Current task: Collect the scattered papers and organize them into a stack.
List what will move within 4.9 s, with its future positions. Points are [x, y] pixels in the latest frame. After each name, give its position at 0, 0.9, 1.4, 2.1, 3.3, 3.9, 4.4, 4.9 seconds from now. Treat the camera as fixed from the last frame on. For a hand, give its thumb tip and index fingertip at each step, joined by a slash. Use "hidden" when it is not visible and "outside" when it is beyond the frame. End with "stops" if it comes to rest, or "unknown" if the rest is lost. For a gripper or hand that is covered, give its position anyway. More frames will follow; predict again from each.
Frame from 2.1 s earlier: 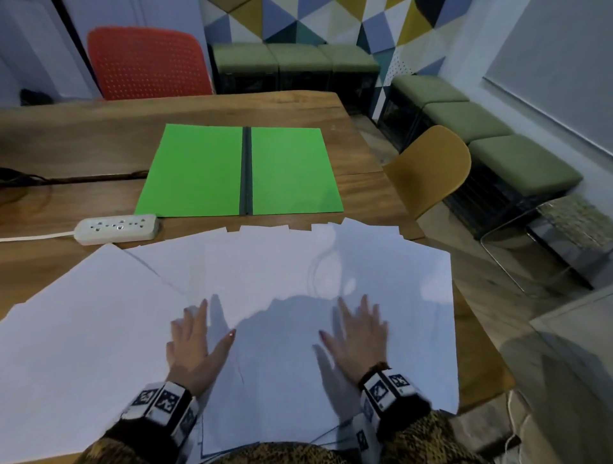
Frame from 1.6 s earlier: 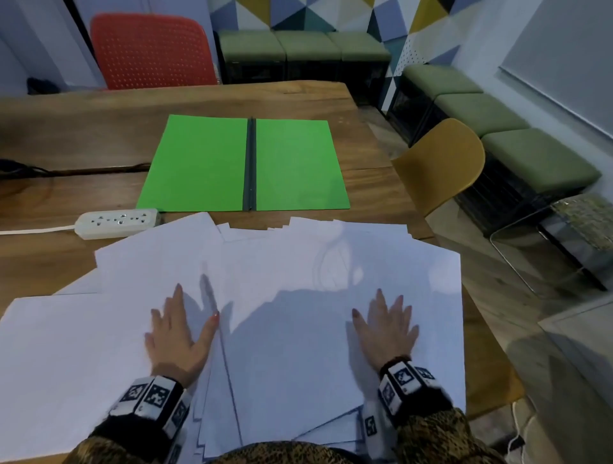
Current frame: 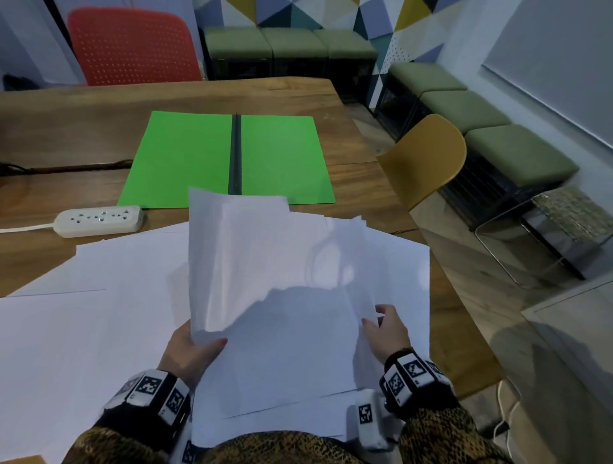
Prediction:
stack of white paper sheets: [283, 311] [289, 316] [272, 321] [272, 269] [280, 324] [274, 326] stops
left hand: [239, 341]/[228, 320] [194, 332]/[154, 316] [145, 337]/[99, 325] [195, 238]/[186, 226] [163, 328]/[114, 318] [112, 353]/[26, 374] [109, 360]/[57, 381] [139, 295]/[127, 298]
right hand: [365, 316]/[371, 309] [349, 333]/[350, 318] [356, 328]/[353, 311] [356, 328]/[354, 317] [331, 352]/[330, 327] [332, 342]/[332, 327] [335, 341]/[331, 327] [324, 344]/[329, 328]

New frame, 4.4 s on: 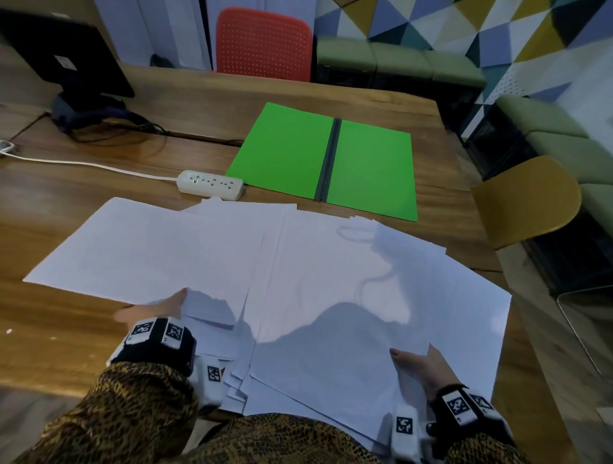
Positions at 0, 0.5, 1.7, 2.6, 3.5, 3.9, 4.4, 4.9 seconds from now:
stack of white paper sheets: [330, 320] [335, 319] [332, 319] [334, 318] [330, 292] [334, 286] [323, 302] [326, 302]
left hand: [195, 301]/[153, 303] [242, 252]/[231, 253] [287, 299]/[281, 274] [280, 302]/[261, 276] [288, 296]/[283, 267] [290, 290]/[291, 286] [282, 296]/[282, 281] [280, 298]/[280, 278]
right hand: [390, 355]/[387, 341] [382, 354]/[385, 340] [391, 356]/[387, 338] [405, 322]/[400, 319] [387, 350]/[372, 331] [385, 349]/[381, 338] [428, 329]/[457, 337] [411, 337]/[416, 324]

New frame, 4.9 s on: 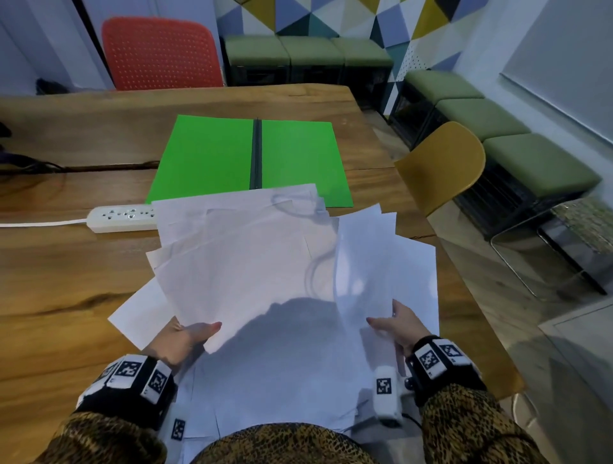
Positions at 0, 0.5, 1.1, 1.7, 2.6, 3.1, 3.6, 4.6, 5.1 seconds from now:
stack of white paper sheets: [278, 311] [292, 308] [301, 320] [288, 298] [268, 308] [270, 308] [265, 305] [272, 302] [298, 307]
left hand: [225, 323]/[224, 300] [247, 324]/[246, 324] [199, 313]/[178, 298] [181, 270]/[221, 280] [220, 316]/[224, 307] [222, 317]/[229, 304] [223, 321]/[222, 296] [224, 303]/[223, 299] [158, 321]/[109, 327]
right hand: [367, 320]/[370, 305] [350, 304]/[344, 306] [346, 339]/[344, 317] [347, 342]/[337, 321] [388, 318]/[424, 295] [355, 311]/[369, 288] [333, 296]/[331, 272] [361, 256]/[316, 286] [329, 311]/[336, 300]

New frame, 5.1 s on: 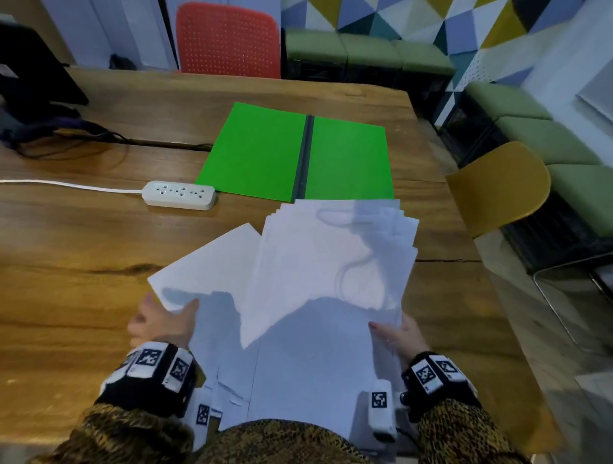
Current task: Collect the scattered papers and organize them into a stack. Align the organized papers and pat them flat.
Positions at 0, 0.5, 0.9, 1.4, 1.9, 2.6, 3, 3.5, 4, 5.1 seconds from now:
stack of white paper sheets: [328, 311] [336, 310] [341, 318] [336, 303] [331, 284] [364, 170] [362, 209] [361, 188] [347, 195] [360, 230]
left hand: [194, 299]/[149, 296] [202, 264]/[201, 278] [356, 265]/[374, 253] [284, 256]/[266, 251] [291, 264]/[287, 248] [295, 213]/[288, 173] [312, 239]/[304, 202] [302, 211]/[277, 151] [290, 190]/[280, 163] [296, 197]/[256, 124]
right hand: [360, 321]/[367, 311] [373, 321]/[380, 311] [384, 328]/[384, 317] [389, 342]/[381, 313] [398, 288]/[390, 282] [408, 255]/[418, 244] [404, 254]/[428, 233] [428, 239]/[443, 210] [425, 231]/[427, 211] [457, 224]/[510, 172]

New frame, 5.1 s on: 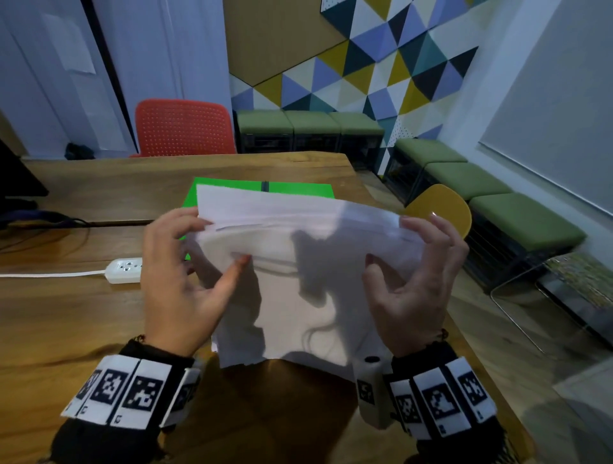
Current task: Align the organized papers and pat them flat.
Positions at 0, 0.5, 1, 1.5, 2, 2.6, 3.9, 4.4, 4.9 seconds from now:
stack of white paper sheets: [302, 276] [302, 280] [301, 278] [297, 289] [297, 286] [305, 298] [304, 286] [291, 269] [292, 312]
left hand: [249, 257]/[211, 209] [267, 261]/[247, 199] [248, 275]/[246, 284] [237, 283]/[217, 239] [248, 267]/[236, 249] [255, 270]/[243, 213] [230, 303]/[245, 292] [224, 304]/[228, 301] [212, 322]/[196, 295]
right hand: [374, 260]/[400, 218] [357, 268]/[381, 221] [352, 277]/[367, 255] [355, 286]/[381, 252] [351, 278]/[357, 255] [366, 283]/[397, 227] [351, 289]/[369, 261] [371, 321]/[370, 315] [354, 333]/[368, 314]

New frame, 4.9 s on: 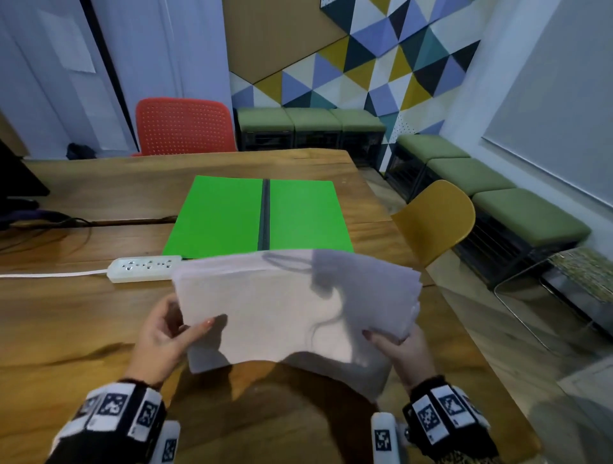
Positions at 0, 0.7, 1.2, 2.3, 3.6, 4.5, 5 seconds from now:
stack of white paper sheets: [295, 311] [290, 313] [287, 315] [284, 322] [288, 323] [289, 321] [289, 316]
left hand: [214, 321]/[198, 294] [172, 270]/[178, 277] [184, 273]/[177, 276] [189, 277]/[182, 277] [202, 324]/[194, 303] [187, 330]/[183, 291] [211, 330]/[213, 335]
right hand: [358, 331]/[372, 312] [404, 271]/[392, 274] [400, 269]/[395, 284] [393, 282]/[390, 285] [374, 326]/[382, 308] [383, 317]/[386, 289] [369, 338]/[381, 308]

